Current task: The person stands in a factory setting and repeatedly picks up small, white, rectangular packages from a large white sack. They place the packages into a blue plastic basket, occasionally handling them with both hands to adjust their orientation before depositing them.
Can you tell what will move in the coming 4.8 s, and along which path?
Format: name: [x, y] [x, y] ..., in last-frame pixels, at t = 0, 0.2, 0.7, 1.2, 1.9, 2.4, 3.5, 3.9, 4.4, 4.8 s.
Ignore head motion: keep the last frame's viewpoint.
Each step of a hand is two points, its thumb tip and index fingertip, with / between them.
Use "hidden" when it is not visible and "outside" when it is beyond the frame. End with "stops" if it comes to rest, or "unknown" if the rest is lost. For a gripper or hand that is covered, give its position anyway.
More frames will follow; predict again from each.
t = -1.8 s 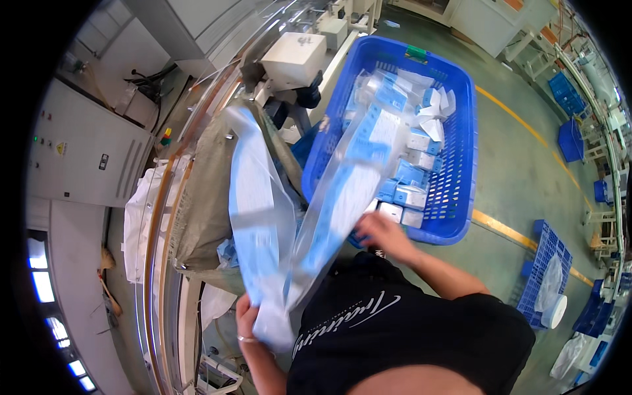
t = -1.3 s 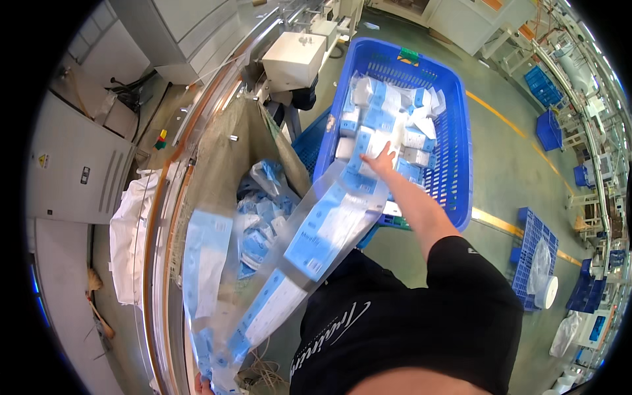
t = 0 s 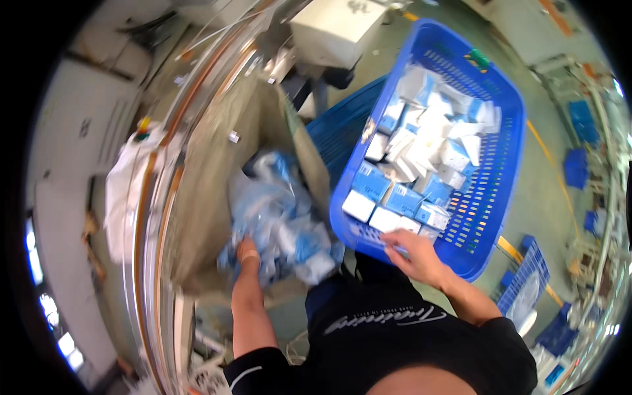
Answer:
long blue and clear plastic film strip: [279, 222] [284, 234] [274, 232] [263, 234] stops
crumpled bunch of white tissues: [417, 144] [417, 144] [417, 147] [429, 154] [474, 332] outside hidden hidden hidden hidden
bunch of loose white tissue sheets: hidden hidden hidden hidden hidden hidden [389, 145] [449, 156] [470, 113] [466, 114]
left hand: [251, 238]/[246, 240] [262, 251]/[255, 250] [259, 255]/[239, 242] [312, 280]/[307, 269] [465, 387]/[476, 317] outside/[293, 350] [268, 289]/[262, 274] [362, 259]/[361, 242] [373, 233]/[374, 227] [378, 231]/[378, 227]
right hand: [389, 251]/[384, 237] [410, 236]/[409, 226] [408, 155]/[427, 118] [429, 158]/[436, 146] [475, 335]/[500, 285] [323, 350]/[304, 349] [387, 158]/[394, 135] [447, 150]/[473, 141] [473, 113]/[484, 108] [468, 114]/[476, 106]

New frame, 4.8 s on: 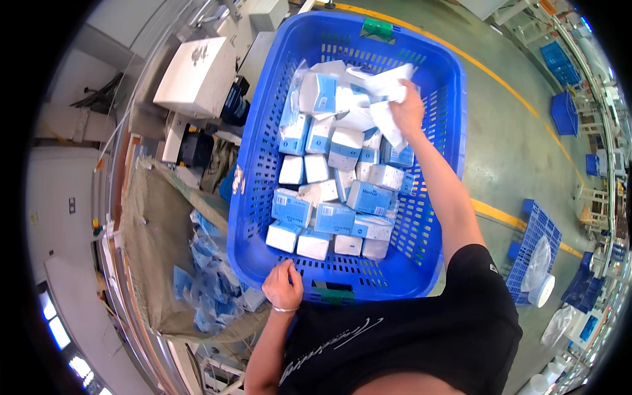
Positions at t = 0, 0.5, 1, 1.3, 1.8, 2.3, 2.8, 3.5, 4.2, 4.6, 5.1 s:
bunch of loose white tissue sheets: [388, 102] [319, 211] [261, 316] [221, 326] [105, 344] hidden hidden hidden hidden hidden hidden
small clear plastic scrap: hidden hidden hidden hidden [312, 196] [204, 279] hidden hidden hidden hidden hidden
blue and white tissue pack: [291, 207] [291, 207] [291, 207] [291, 207] [291, 207] [291, 207] [296, 204] [173, 319] [170, 371] [168, 373] [166, 322]
left hand: [291, 266]/[290, 263] [288, 268]/[278, 244] [233, 299]/[250, 288] [192, 318]/[200, 305] [101, 354]/[97, 342] [110, 301]/[110, 301] [242, 318]/[239, 317] [154, 296]/[177, 280] [167, 341]/[169, 329] [171, 344]/[185, 341] [153, 310]/[158, 298]
right hand: [390, 101]/[398, 88] [307, 208]/[316, 190] [272, 219]/[270, 204] [314, 190]/[313, 177] [311, 202]/[314, 189] [214, 284]/[206, 275] [298, 211]/[310, 187] [199, 314]/[173, 311] [187, 365]/[162, 345] [205, 373]/[195, 362] [177, 329]/[162, 283]

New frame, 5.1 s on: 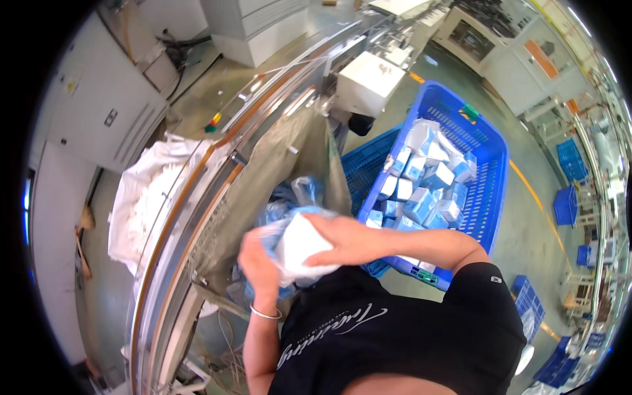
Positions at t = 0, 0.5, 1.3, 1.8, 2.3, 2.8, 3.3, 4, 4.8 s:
blue and white tissue pack: [304, 247] [380, 73] [387, 73] stops
blue and white tissue pack: [400, 247] [400, 247] [372, 213] [279, 273] [280, 289] [289, 304] [301, 317] [302, 235] [241, 268]
torn blue plastic wrapper: [269, 235] [253, 272] [266, 263] hidden hidden hidden hidden hidden hidden
left hand: [252, 241]/[259, 233] [270, 289]/[260, 280] [342, 239]/[331, 212] [296, 315]/[222, 252] [255, 278]/[245, 254] [268, 292]/[255, 270] [280, 296]/[297, 283] [223, 253]/[227, 240] [248, 289]/[222, 262]
right hand: [313, 259]/[305, 210] [401, 61]/[394, 80] [396, 245]/[394, 234] [310, 309]/[291, 228] [275, 284]/[251, 241] [290, 297]/[279, 262] [343, 331]/[343, 309] [321, 244]/[318, 205] [263, 277]/[245, 264]

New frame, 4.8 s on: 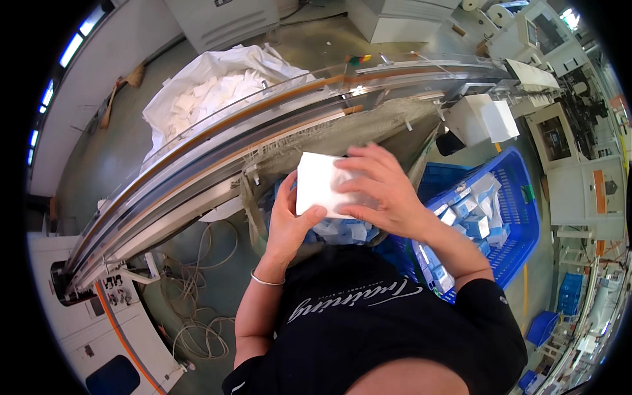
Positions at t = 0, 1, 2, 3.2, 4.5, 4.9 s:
blue and white tissue pack: [500, 120] [500, 120] [500, 120] [262, 132] hidden hidden
blue and white tissue pack: [331, 185] [212, 212] [360, 200] [203, 166] hidden hidden
blue and white tissue pack: hidden hidden hidden hidden [461, 235] [415, 200]
left hand: [325, 207]/[301, 171] [194, 248]/[203, 208] [334, 200]/[330, 178] [190, 167]/[195, 168] [322, 206]/[316, 199] [398, 198]/[378, 163]
right hand: [352, 203]/[351, 181] [208, 47]/[216, 42] [399, 178]/[405, 149] [263, 123]/[268, 127] [471, 247]/[452, 242] [450, 225]/[443, 179]

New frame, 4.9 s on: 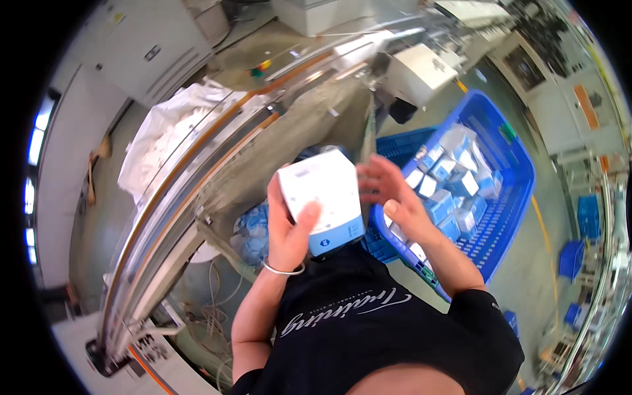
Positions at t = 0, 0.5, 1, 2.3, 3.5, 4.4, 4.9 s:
blue and white tissue pack: [322, 200] [285, 234] [300, 256] [422, 66] [437, 62] stops
blue and white tissue pack: hidden hidden hidden hidden [368, 203] [297, 264] [301, 270]
torn blue plastic wrapper: hidden hidden hidden [267, 185] [257, 220] stops
left hand: [313, 202]/[292, 170] [251, 220]/[243, 201] [284, 211]/[302, 224] [271, 212]/[262, 197] [376, 244]/[337, 159] [293, 216]/[309, 223] [274, 241]/[299, 235]
right hand: [383, 211]/[369, 158] [278, 232]/[278, 190] [293, 255]/[302, 233] [450, 65]/[442, 60] [391, 229]/[390, 177] [290, 247]/[291, 229] [348, 255]/[361, 234]

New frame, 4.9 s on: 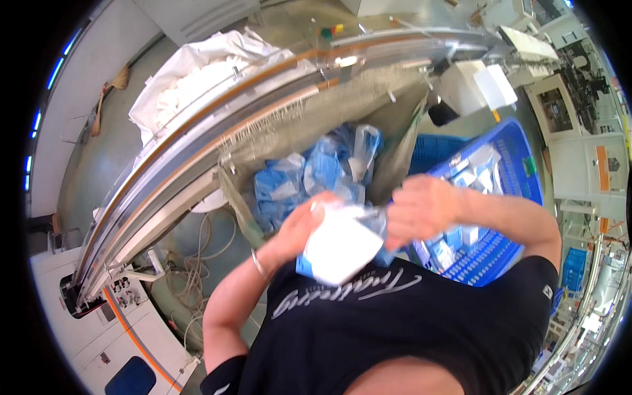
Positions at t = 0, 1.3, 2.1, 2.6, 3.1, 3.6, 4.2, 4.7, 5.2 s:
blue and white tissue pack: [495, 86] [495, 86] [218, 84] [248, 103] hidden hidden hidden hidden hidden
blue and white tissue pack: [339, 245] [317, 147] [197, 143] [204, 139] hidden hidden hidden hidden hidden
blue and white tissue pack: hidden hidden hidden hidden [423, 229] [463, 196] [356, 198] [328, 250] [335, 221]
left hand: [319, 208]/[343, 208] [293, 153]/[285, 133] [190, 152]/[190, 151] [174, 153]/[175, 161] [283, 197]/[277, 189] [352, 159]/[351, 168] [368, 234]/[318, 145] [334, 199]/[343, 203] [332, 188]/[343, 194]
right hand: [391, 239]/[410, 222] [464, 82]/[471, 84] [228, 77]/[236, 80] [298, 64]/[311, 49] [417, 232]/[430, 213] [460, 208]/[479, 192] [352, 230]/[389, 155] [335, 272]/[338, 245] [377, 205]/[364, 203]

